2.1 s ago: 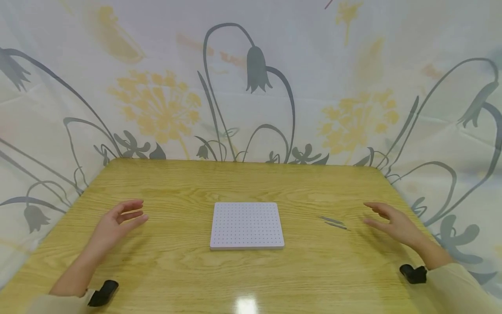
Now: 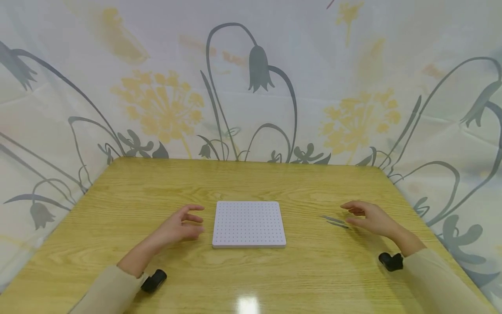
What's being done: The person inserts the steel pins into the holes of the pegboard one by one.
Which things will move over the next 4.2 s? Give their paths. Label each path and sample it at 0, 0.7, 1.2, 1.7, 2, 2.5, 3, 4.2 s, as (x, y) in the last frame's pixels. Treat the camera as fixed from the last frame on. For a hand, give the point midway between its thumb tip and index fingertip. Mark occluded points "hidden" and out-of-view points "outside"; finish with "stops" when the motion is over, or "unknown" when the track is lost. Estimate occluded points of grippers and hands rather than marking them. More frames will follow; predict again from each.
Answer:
thin steel pin: hidden hidden hidden hidden hidden hidden (332, 217) (314, 208)
left hand: (207, 217) (221, 223) stops
right hand: (344, 212) (340, 214) (338, 215) (335, 217) (333, 218) (331, 219) (331, 218) (315, 208)

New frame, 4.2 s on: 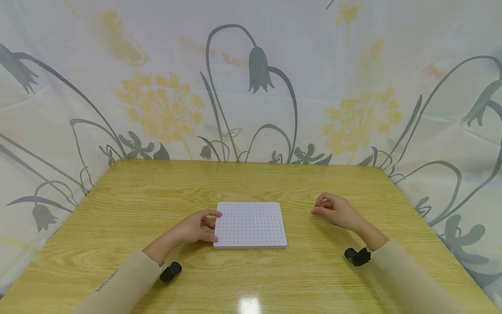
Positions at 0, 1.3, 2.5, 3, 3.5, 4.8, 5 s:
thin steel pin: (315, 208) (286, 216) (274, 220) (272, 224) stops
right hand: (316, 208) (290, 214) (275, 222) (273, 226) (280, 225) (318, 216) (323, 214)

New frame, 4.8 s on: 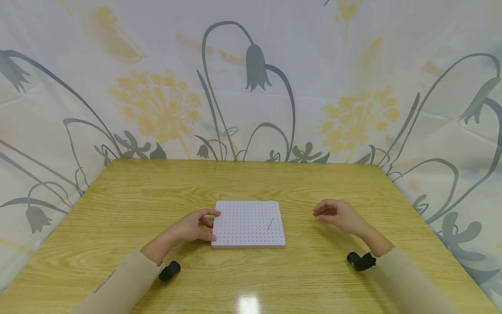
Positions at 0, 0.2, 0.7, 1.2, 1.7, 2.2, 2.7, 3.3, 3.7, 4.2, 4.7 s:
thin steel pin: hidden hidden hidden hidden hidden (329, 215) (321, 209) (311, 209) (301, 212) (290, 216) (280, 218)
right hand: (316, 215) (321, 213) (332, 213) (330, 217) (329, 219) (329, 215) (324, 207) (312, 210) (303, 212) (292, 216) (282, 220)

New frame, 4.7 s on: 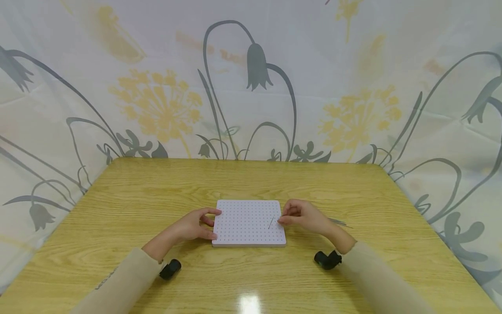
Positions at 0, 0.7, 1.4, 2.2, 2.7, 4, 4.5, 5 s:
right hand: (283, 219) (277, 222) (274, 224) (282, 222) (301, 218) (328, 214) (332, 218) (330, 221)

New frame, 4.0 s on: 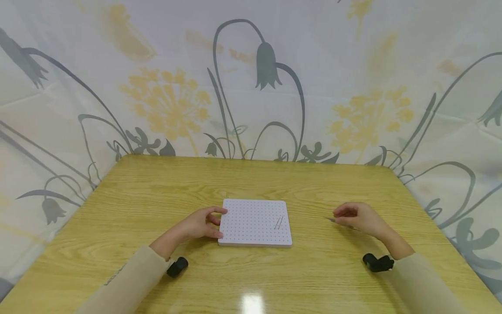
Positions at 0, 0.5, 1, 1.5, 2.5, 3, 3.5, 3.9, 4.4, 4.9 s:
thin steel pin: hidden hidden hidden (338, 220) (327, 205) (314, 210) (301, 213) (291, 217) (285, 222) (284, 225)
right hand: (335, 215) (339, 220) (337, 223) (338, 221) (327, 210) (315, 211) (301, 213) (293, 219) (286, 225) (285, 228)

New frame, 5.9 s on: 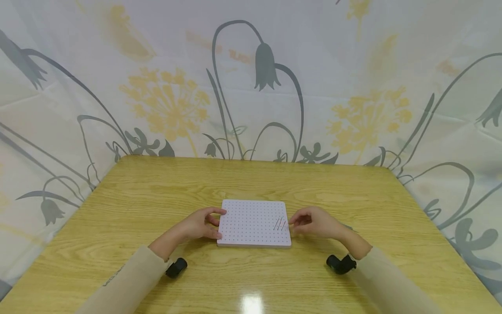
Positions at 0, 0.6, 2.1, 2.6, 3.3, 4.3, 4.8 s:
thin steel pin: hidden hidden hidden (338, 222) (337, 217) (310, 214) (300, 218)
right hand: (293, 227) (316, 219) (337, 224) (337, 224) (337, 216) (312, 212) (304, 215)

